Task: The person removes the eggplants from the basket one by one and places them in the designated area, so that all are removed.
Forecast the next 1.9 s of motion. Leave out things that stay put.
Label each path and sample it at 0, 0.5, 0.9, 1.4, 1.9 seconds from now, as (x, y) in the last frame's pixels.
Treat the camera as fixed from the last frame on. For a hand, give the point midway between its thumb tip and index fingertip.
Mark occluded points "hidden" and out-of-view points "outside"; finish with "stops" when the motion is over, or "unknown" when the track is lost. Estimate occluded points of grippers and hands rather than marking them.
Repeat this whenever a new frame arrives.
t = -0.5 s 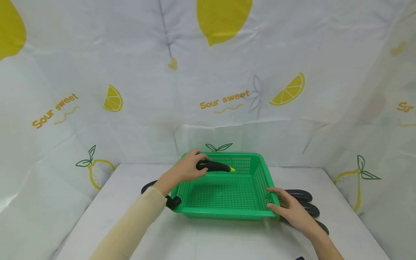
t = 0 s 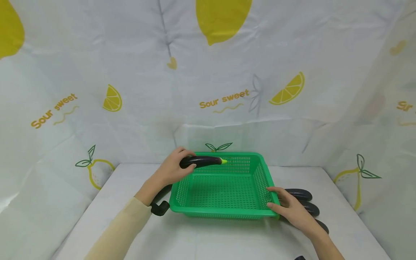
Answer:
dark purple eggplant with green stem: (202, 161) (184, 160) (172, 162) (161, 171) (154, 180)
left hand: (200, 162) (181, 162) (168, 165) (156, 175) (152, 185)

